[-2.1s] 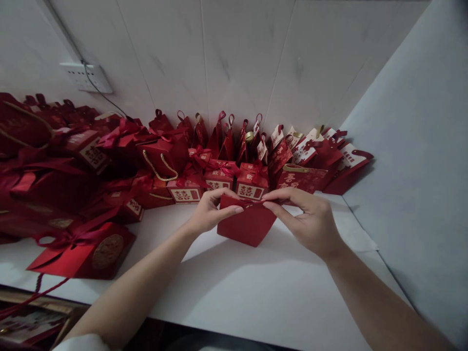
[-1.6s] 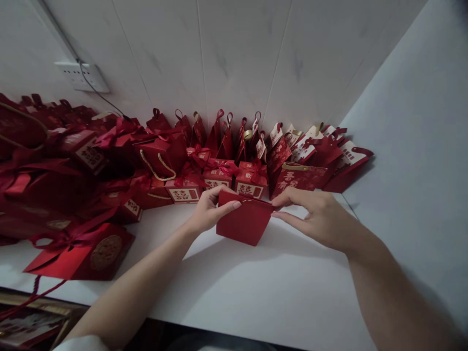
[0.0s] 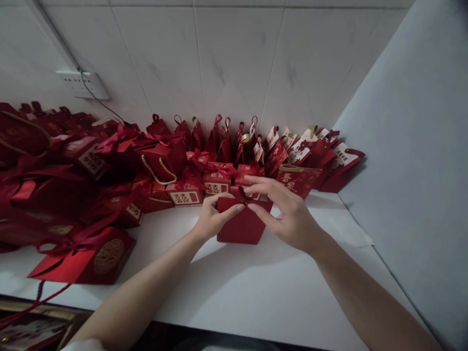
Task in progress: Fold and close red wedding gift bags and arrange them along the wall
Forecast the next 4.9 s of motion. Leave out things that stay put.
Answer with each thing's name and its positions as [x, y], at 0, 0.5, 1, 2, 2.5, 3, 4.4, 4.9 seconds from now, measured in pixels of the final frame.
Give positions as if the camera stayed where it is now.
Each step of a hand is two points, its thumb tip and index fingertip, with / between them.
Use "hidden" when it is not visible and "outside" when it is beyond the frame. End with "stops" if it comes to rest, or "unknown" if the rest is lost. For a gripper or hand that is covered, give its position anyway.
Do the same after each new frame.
right hand: [255, 204]/[244, 194] [250, 196]/[253, 199] [251, 198]/[257, 201] [254, 209]/[241, 203] [251, 211]/[237, 207] [253, 199]/[253, 203] [251, 207]/[251, 207] [254, 206]/[248, 204]

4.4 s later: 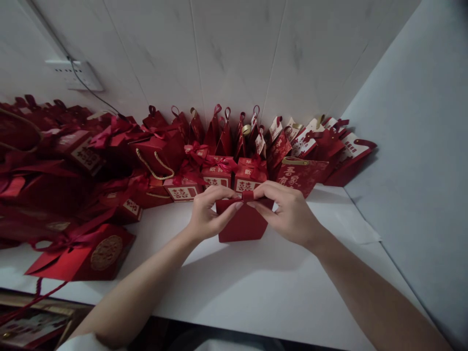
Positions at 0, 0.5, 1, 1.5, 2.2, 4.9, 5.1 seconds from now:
plain red gift bag with red loop: [244, 219] [243, 220] [243, 221] [241, 223] [226, 223] hidden hidden
red gift box with ribbon bow and round gold emblem: [86, 252] [86, 252] [86, 252] [86, 252] [86, 252] hidden [142, 248]
left hand: [240, 204]/[240, 201] [238, 204]/[237, 200] [237, 205]/[236, 201] [237, 203]/[238, 196] [221, 208]/[213, 214] unknown
right hand: [251, 203]/[251, 203] [254, 202]/[248, 200] [253, 203]/[249, 201] [250, 206]/[249, 203] [248, 200]/[233, 206] [234, 225]/[234, 231] [233, 225]/[233, 231]

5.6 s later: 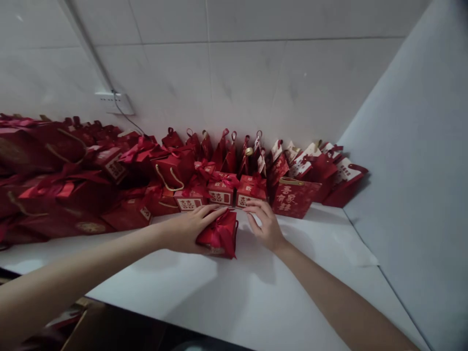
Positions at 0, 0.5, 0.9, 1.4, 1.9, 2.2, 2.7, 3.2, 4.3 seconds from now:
red gift box with ribbon bow and round gold emblem: [219, 233] [257, 227] [237, 230] [221, 166] stops
red floral gift bag with gold strap: [294, 197] [297, 200] [290, 226] [293, 224] [272, 211] [256, 223] [251, 218] [253, 219] [260, 236]
left hand: [214, 254]/[226, 210] [254, 244]/[268, 203] [238, 246]/[242, 205] [216, 174]/[223, 154] [233, 175]/[236, 155] [249, 203]/[253, 197] [235, 211]/[222, 213] [252, 211]/[247, 210] [259, 243]/[255, 220]
right hand: [250, 213]/[243, 210] [303, 195]/[304, 199] [298, 217]/[314, 222] [302, 210]/[309, 217] [283, 193]/[282, 197] [267, 192]/[265, 194] [247, 195]/[241, 189] [255, 204]/[256, 205] [266, 204]/[256, 207]

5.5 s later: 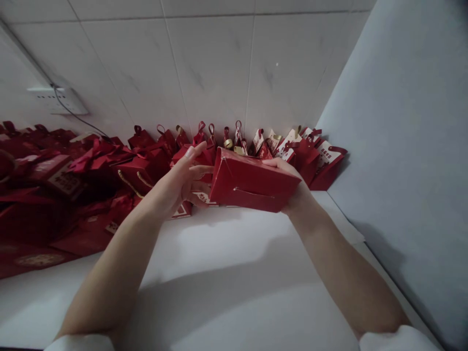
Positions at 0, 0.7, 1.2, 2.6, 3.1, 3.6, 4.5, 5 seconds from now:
red floral gift bag with gold strap: [251, 181] [231, 158] [238, 166] [234, 201] [233, 203] [235, 202] [233, 204] [239, 194]
left hand: [195, 146]/[207, 145] [207, 159]/[228, 164] [211, 159]/[241, 175] [212, 216]/[212, 213] [216, 200]/[212, 205] [217, 199]/[211, 204] [225, 184]/[222, 189] [237, 201]/[229, 163]
right hand: [260, 159]/[242, 167] [266, 173]/[260, 125] [236, 182]/[258, 131] unknown

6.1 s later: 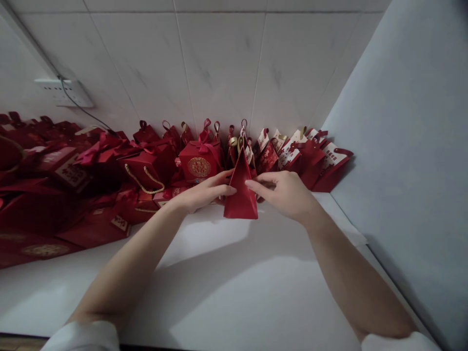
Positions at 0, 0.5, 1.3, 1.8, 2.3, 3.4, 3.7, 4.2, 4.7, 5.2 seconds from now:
red floral gift bag with gold strap: [240, 190] [245, 193] [237, 198] [248, 200] [253, 191] [256, 209] [252, 212] [244, 210] stops
left hand: [237, 190]/[240, 172] [225, 174]/[236, 179] [230, 175]/[233, 182] [243, 180]/[261, 208] [253, 197]/[259, 202] [242, 208]/[247, 198] [233, 204]/[237, 200] [239, 197]/[240, 193] [243, 195]/[242, 196] [239, 196]/[240, 198]
right hand: [248, 182]/[253, 193] [262, 173]/[273, 183] [265, 168]/[264, 181] [275, 159]/[277, 183] [272, 181]/[275, 194] [265, 195]/[259, 184] [258, 197]/[253, 197] [253, 191]/[245, 191] [252, 194]/[246, 194] [253, 195]/[243, 193]

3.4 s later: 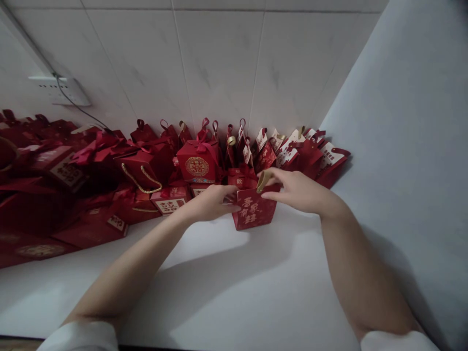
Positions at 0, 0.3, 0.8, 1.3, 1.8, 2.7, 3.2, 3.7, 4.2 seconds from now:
red floral gift bag with gold strap: [254, 208] [251, 211] [242, 209] [241, 210] [241, 210] [241, 210] [241, 210] [242, 212] [224, 208]
left hand: [240, 207]/[245, 198] [231, 203]/[235, 200] [237, 196]/[238, 192] [241, 194]/[240, 195] [238, 195]/[238, 197] [237, 197]/[241, 195] [243, 201]/[242, 195] [247, 199]/[232, 208] [225, 183]/[228, 177]
right hand: [263, 194]/[257, 183] [257, 196]/[251, 196] [251, 190]/[243, 190] [250, 193]/[244, 193] [251, 194]/[241, 192] [249, 194]/[241, 193] [246, 187]/[244, 190] [242, 185]/[242, 187] [242, 202]/[248, 205]

